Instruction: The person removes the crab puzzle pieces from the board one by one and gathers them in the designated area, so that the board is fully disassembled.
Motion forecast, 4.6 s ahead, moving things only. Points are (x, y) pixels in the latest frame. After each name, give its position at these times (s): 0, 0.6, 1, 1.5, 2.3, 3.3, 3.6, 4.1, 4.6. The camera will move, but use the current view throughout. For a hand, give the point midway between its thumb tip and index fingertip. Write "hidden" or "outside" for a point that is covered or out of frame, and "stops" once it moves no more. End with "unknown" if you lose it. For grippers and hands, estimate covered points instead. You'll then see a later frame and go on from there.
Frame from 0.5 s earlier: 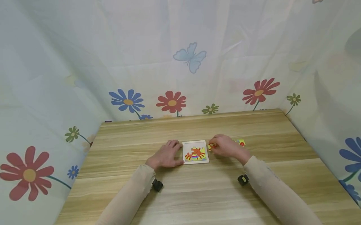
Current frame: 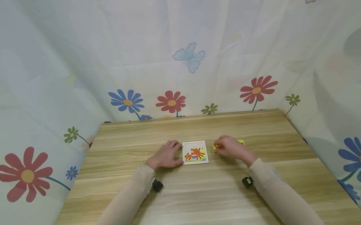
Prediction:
puzzle piece with crab's left legs: (217, 148) (222, 151) (223, 153) (223, 153) (222, 155) hidden hidden hidden hidden
right hand: (211, 147) (218, 151) (218, 152) (218, 153) (212, 149) (195, 147) (192, 148) (189, 150) (188, 151)

